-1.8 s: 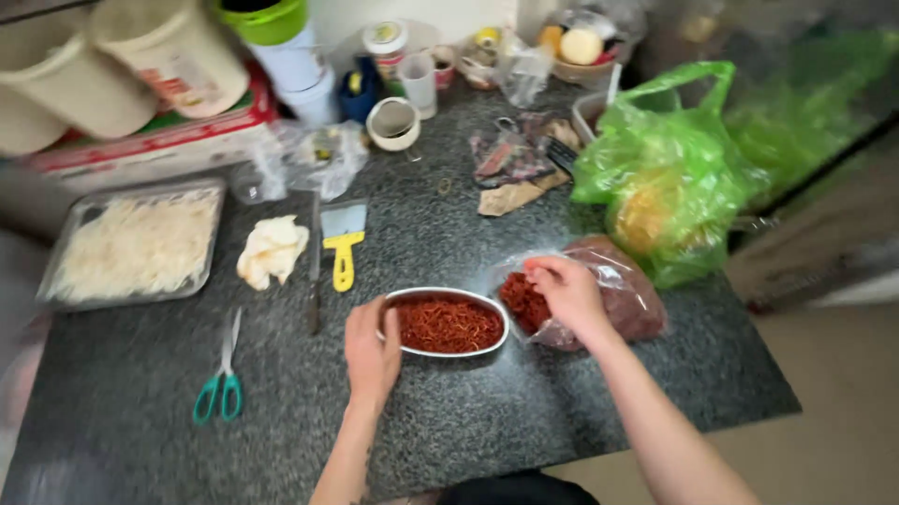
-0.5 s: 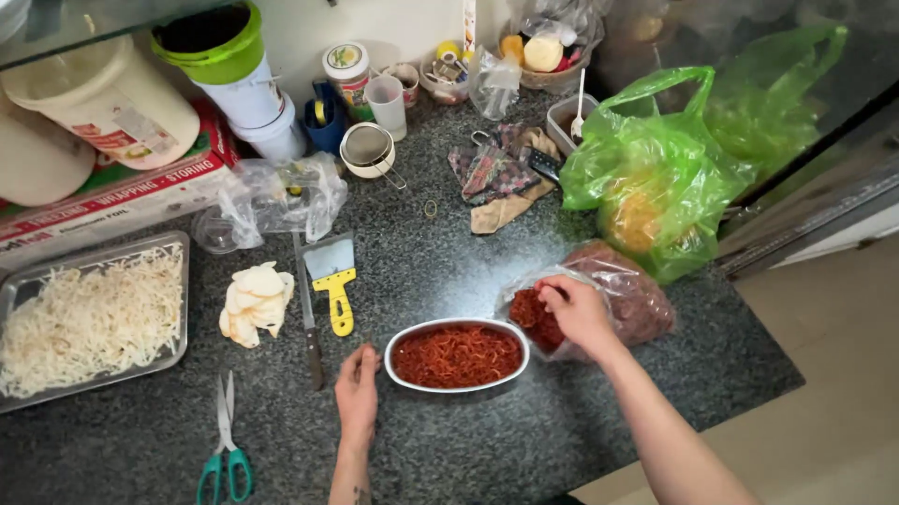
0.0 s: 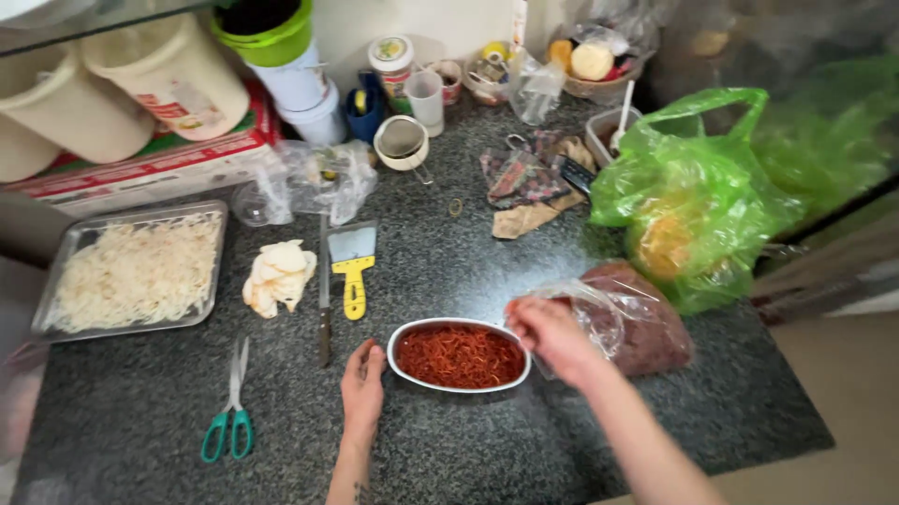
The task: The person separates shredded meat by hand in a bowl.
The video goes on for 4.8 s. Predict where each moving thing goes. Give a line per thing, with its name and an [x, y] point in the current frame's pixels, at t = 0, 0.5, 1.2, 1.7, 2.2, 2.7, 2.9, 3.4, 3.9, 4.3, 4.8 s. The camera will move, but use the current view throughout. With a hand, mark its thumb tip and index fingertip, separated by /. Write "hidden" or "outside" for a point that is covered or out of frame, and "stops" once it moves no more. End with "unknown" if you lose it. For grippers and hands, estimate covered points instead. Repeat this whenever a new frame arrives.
clump of red shredded meat: [521, 324] [474, 349] [464, 345] [462, 354] [460, 357] [463, 360] [471, 364] [483, 356] [486, 358] stops
left hand: [376, 354]/[373, 343] [467, 347]/[471, 338] [457, 350]/[459, 346] [456, 359]/[458, 359] [448, 356]/[451, 359] [451, 361]/[452, 365] [454, 360]/[455, 369] [476, 361]/[477, 357] [472, 358]/[476, 357] [480, 371]/[478, 361] [480, 365]/[483, 360]
right hand: [519, 313]/[509, 313] [479, 349]/[473, 353] [470, 350]/[467, 351] [465, 360]/[463, 357] [466, 366]/[464, 361] [476, 364]/[466, 368] [489, 356]/[479, 369] [489, 360]/[490, 360] [498, 365]/[494, 365] [513, 360]/[499, 345] [503, 365]/[496, 345]

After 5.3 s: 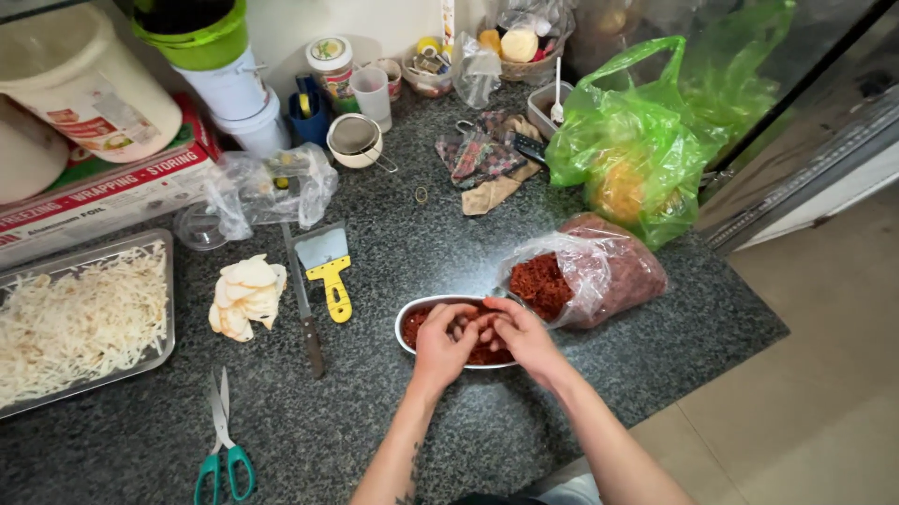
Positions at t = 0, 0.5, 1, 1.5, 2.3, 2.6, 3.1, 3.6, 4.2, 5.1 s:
right hand: [498, 322]/[486, 302] [496, 318]/[485, 304] [477, 327]/[474, 320] [481, 327]/[481, 323] [480, 327]/[478, 326] [489, 315]/[485, 316] [481, 323]/[480, 319] [494, 315]/[488, 316] [496, 316]/[486, 299] [484, 317]/[478, 306]

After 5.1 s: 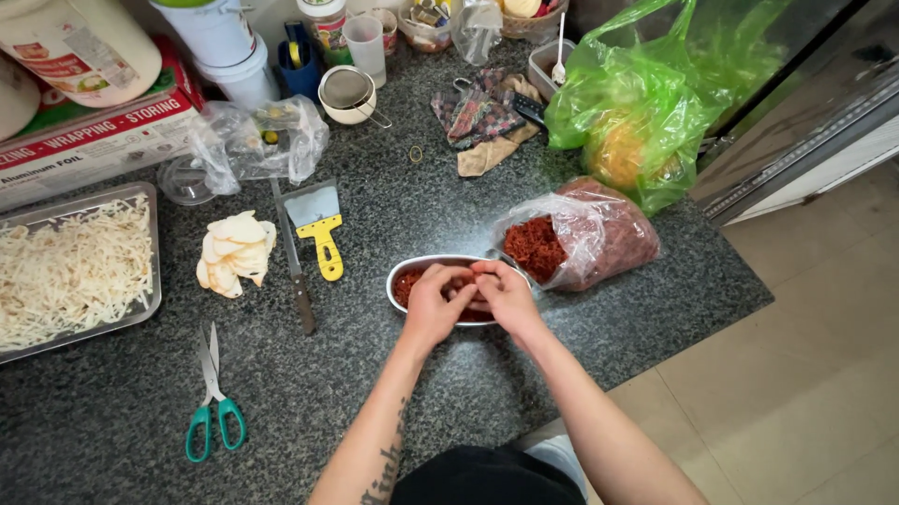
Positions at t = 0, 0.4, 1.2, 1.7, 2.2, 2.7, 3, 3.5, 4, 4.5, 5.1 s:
left hand: [474, 291]/[472, 278] [452, 281]/[457, 276] [462, 291]/[463, 282] [457, 284]/[461, 277] [463, 289]/[467, 280] [453, 283]/[453, 284] [466, 292]/[464, 287] [462, 293]/[459, 290] [461, 290]/[462, 284] [462, 292]/[461, 291] [450, 283]/[457, 285]
right hand: [480, 280]/[474, 268] [485, 280]/[482, 272] [471, 285]/[467, 289] [475, 285]/[472, 280] [474, 283]/[472, 282] [475, 284]/[469, 282] [473, 284]/[471, 280] [470, 288]/[464, 288] [466, 287]/[464, 283] [465, 288]/[466, 292] [481, 286]/[473, 288]

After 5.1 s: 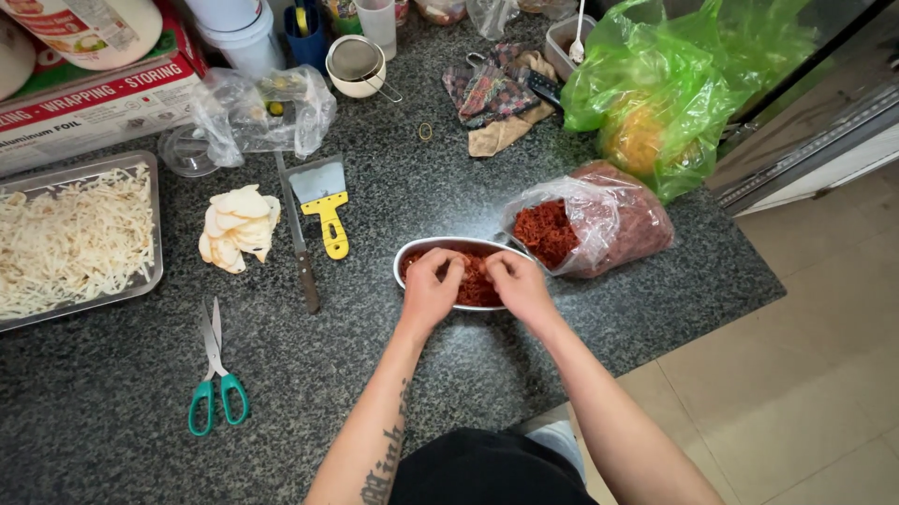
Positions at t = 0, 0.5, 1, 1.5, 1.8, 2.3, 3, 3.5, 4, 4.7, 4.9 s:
left hand: [460, 263]/[466, 266] [464, 265]/[469, 264] [482, 277]/[485, 267] [477, 271]/[475, 263] [475, 270]/[478, 269] [473, 269]/[479, 260] [473, 274]/[472, 267] [469, 268]/[471, 262] [469, 266]/[472, 259] [456, 254]/[461, 253] [464, 258]/[468, 255]
right hand: [491, 267]/[482, 270] [508, 263]/[490, 253] [494, 267]/[489, 249] [486, 265]/[481, 259] [487, 266]/[480, 260] [485, 266]/[484, 256] [482, 270]/[481, 263] [482, 264]/[481, 259] [486, 265]/[482, 254] [490, 255]/[482, 259] [479, 266]/[477, 264]

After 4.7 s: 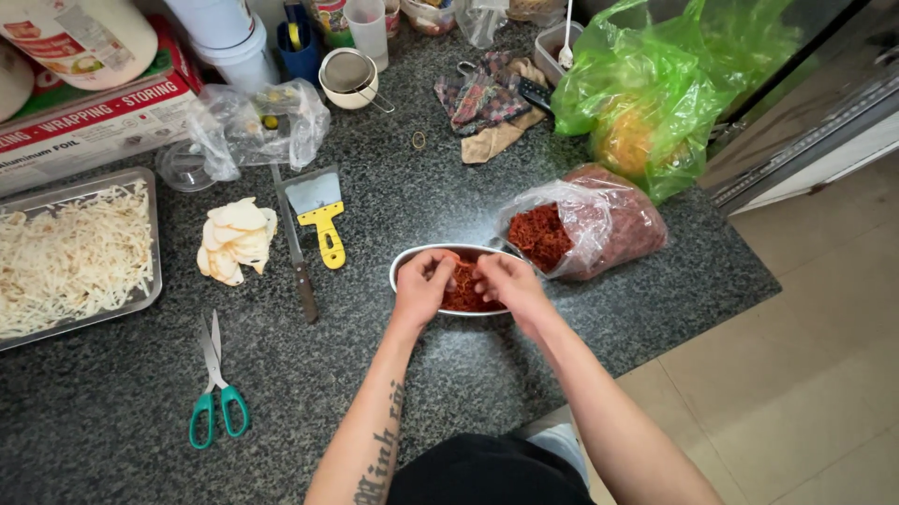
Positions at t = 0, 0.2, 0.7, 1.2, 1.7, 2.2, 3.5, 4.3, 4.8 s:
left hand: [450, 261]/[455, 259] [457, 265]/[462, 261] [456, 275]/[464, 276] [468, 281]/[465, 275] [457, 270]/[461, 277] [465, 274]/[464, 273] [463, 272]/[466, 269] [472, 281]/[469, 273] [469, 284]/[467, 279]
right hand: [483, 261]/[476, 265] [472, 272]/[471, 270] [475, 268]/[473, 267] [474, 281]/[474, 276] [487, 265]/[483, 266] [482, 269]/[479, 270] [486, 271]/[473, 260] [482, 274]/[478, 262] [478, 279]/[476, 271]

